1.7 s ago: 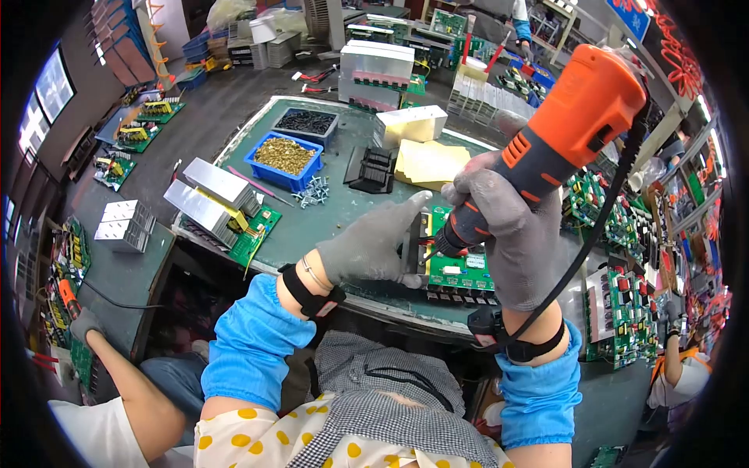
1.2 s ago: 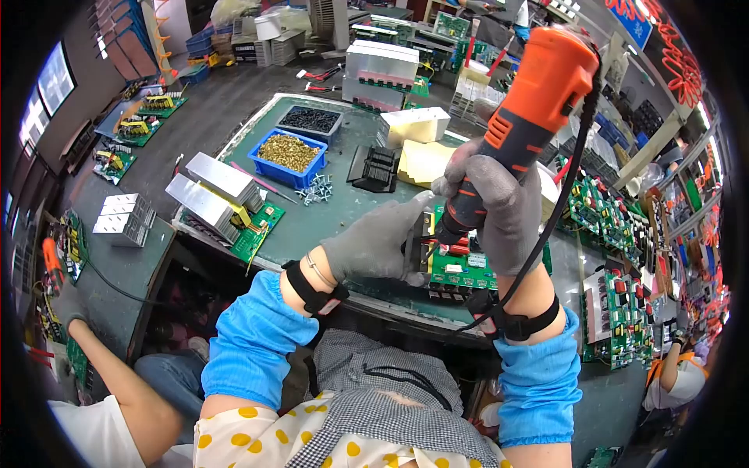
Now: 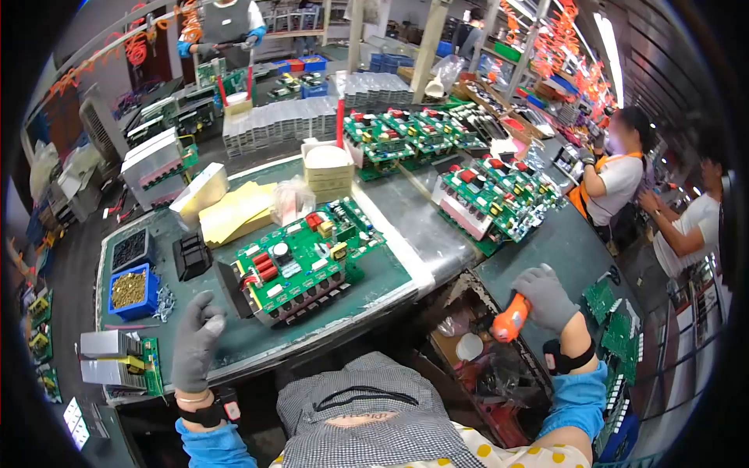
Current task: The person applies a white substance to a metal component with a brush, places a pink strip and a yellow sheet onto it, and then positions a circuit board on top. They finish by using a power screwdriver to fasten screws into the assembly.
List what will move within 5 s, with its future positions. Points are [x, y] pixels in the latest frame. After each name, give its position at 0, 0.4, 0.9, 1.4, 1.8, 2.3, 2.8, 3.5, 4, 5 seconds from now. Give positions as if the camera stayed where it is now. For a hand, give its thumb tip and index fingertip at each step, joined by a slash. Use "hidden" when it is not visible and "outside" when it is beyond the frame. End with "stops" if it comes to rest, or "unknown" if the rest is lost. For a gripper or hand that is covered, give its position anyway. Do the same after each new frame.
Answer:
orange and grey power screwdriver: [515, 314] [540, 305] [550, 314] [550, 314] [550, 314] [550, 314] [550, 314] [550, 314] [550, 314] hidden
green circuit board assembly with heat sink: [302, 260] [302, 260] [302, 260] [301, 257] [408, 241] [444, 229] [450, 226] [450, 226] [449, 225] [335, 234]
left hand: [221, 322]/[212, 295] [250, 331]/[242, 317] [259, 336]/[249, 324] [282, 342]/[271, 328] [353, 278]/[339, 251] [389, 257]/[388, 255] [397, 221]/[397, 245] [384, 216]/[383, 203] [383, 219]/[384, 211] [146, 285]/[145, 270]
right hand: [523, 305]/[516, 291] [543, 282]/[535, 271] [347, 283]/[345, 261] [332, 290]/[328, 277] [409, 281]/[418, 262] [429, 260]/[433, 251] [519, 312]/[520, 283] [478, 299]/[479, 294] [444, 260]/[450, 253] [385, 264]/[385, 247]

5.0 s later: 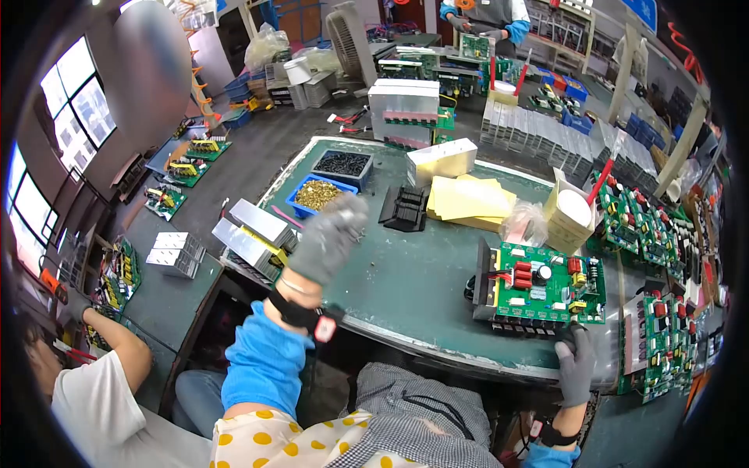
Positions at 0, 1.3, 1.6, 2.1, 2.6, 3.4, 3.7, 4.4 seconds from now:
orange and grey power screwdriver: hidden outside [615, 454] [492, 378] [504, 400] [528, 435] [525, 422] [496, 425]
green circuit board assembly with heat sink: [544, 287] [542, 290] [542, 290] [542, 290] [542, 290] [563, 294] stops
left hand: [350, 214]/[358, 200] [397, 208]/[409, 198] [440, 216]/[454, 206] [467, 231]/[480, 237] [509, 262]/[516, 268] [526, 328]/[558, 288] [533, 326]/[553, 292] [518, 332]/[551, 292]
right hand: [560, 344]/[569, 328] outside [639, 453]/[645, 426] [476, 412]/[495, 361] [495, 435]/[506, 389] [520, 458]/[527, 429] [517, 446]/[524, 419] [494, 448]/[493, 420]

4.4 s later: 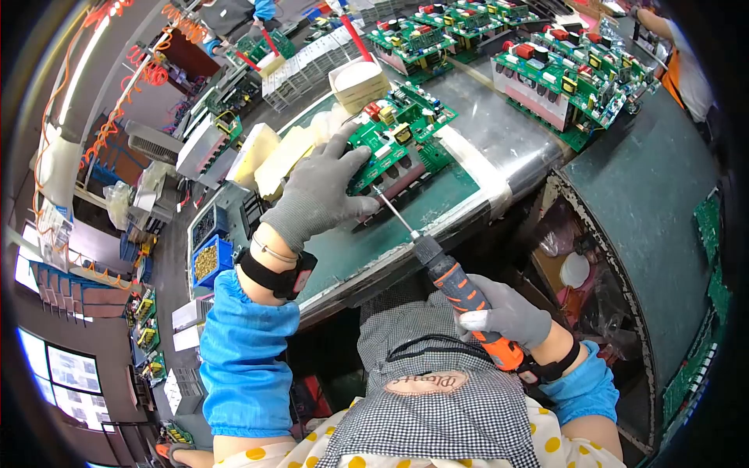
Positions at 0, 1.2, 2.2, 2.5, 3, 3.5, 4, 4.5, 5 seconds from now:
orange and grey power screwdriver: [463, 296] [457, 302] [448, 292] [453, 293] [546, 267] [530, 241] [542, 238] [542, 231] [533, 220]
green circuit board assembly with heat sink: [393, 140] [392, 142] [382, 144] [387, 138] [353, 155] [365, 160] [368, 185] [374, 170] [356, 177]
left hand: [370, 208]/[364, 152] [362, 193]/[365, 148] [356, 188]/[361, 146] [360, 189]/[362, 150] [311, 180]/[285, 139] [318, 226]/[321, 218] [466, 263]/[472, 244] [470, 129]/[473, 137] [457, 135]/[446, 141]
right hand: [463, 323]/[449, 296] [461, 311]/[442, 306] [456, 298]/[435, 293] [458, 294]/[437, 296] [547, 280]/[527, 240] [537, 242]/[516, 210] [551, 235]/[533, 207] [553, 225]/[537, 198] [540, 218]/[524, 192]

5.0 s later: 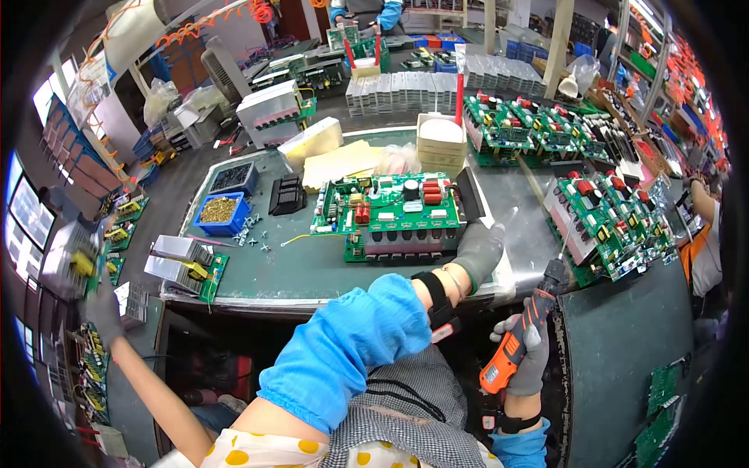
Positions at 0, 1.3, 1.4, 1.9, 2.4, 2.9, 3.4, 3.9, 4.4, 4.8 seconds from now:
orange and grey power screwdriver: [524, 326] [500, 282] [495, 284] [500, 298] [487, 293] [417, 317] [405, 324] [425, 336] [466, 344] [504, 339]
left hand: [497, 229]/[484, 227] [436, 231]/[425, 182] [434, 228]/[424, 183] [283, 205]/[282, 192] [250, 243]/[252, 239] [284, 180]/[293, 183] [321, 180]/[333, 198] [355, 186]/[365, 208] [417, 190]/[422, 202] [427, 242]/[442, 197]
right hand: [532, 328]/[527, 302] [509, 280]/[502, 258] [505, 282]/[498, 256] [508, 294]/[506, 267] [494, 289]/[492, 264] [408, 348]/[407, 308] [398, 355]/[398, 314] [423, 358]/[406, 333] [472, 371]/[448, 344] [508, 361]/[488, 334]

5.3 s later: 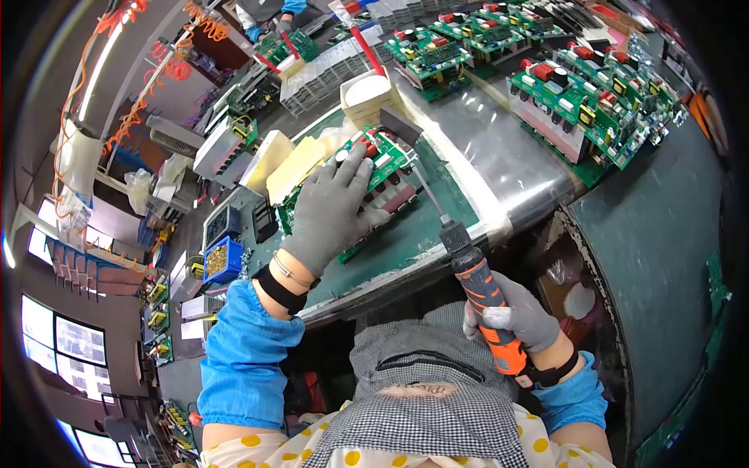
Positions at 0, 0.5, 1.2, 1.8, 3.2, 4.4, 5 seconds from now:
orange and grey power screwdriver: [482, 292] [463, 305] [457, 303] [450, 313] [435, 306] [430, 307] [438, 311]
left hand: [381, 211]/[366, 164] [380, 212]/[366, 167] [371, 205]/[367, 163] [368, 201]/[368, 162] [367, 202]/[365, 165] [365, 195]/[365, 163] [363, 195]/[365, 163]
right hand: [488, 318]/[467, 291] [466, 326]/[449, 308] [462, 315]/[443, 307] [454, 311]/[435, 312] [426, 314]/[425, 310] [425, 348]/[420, 323] [481, 390]/[458, 313]

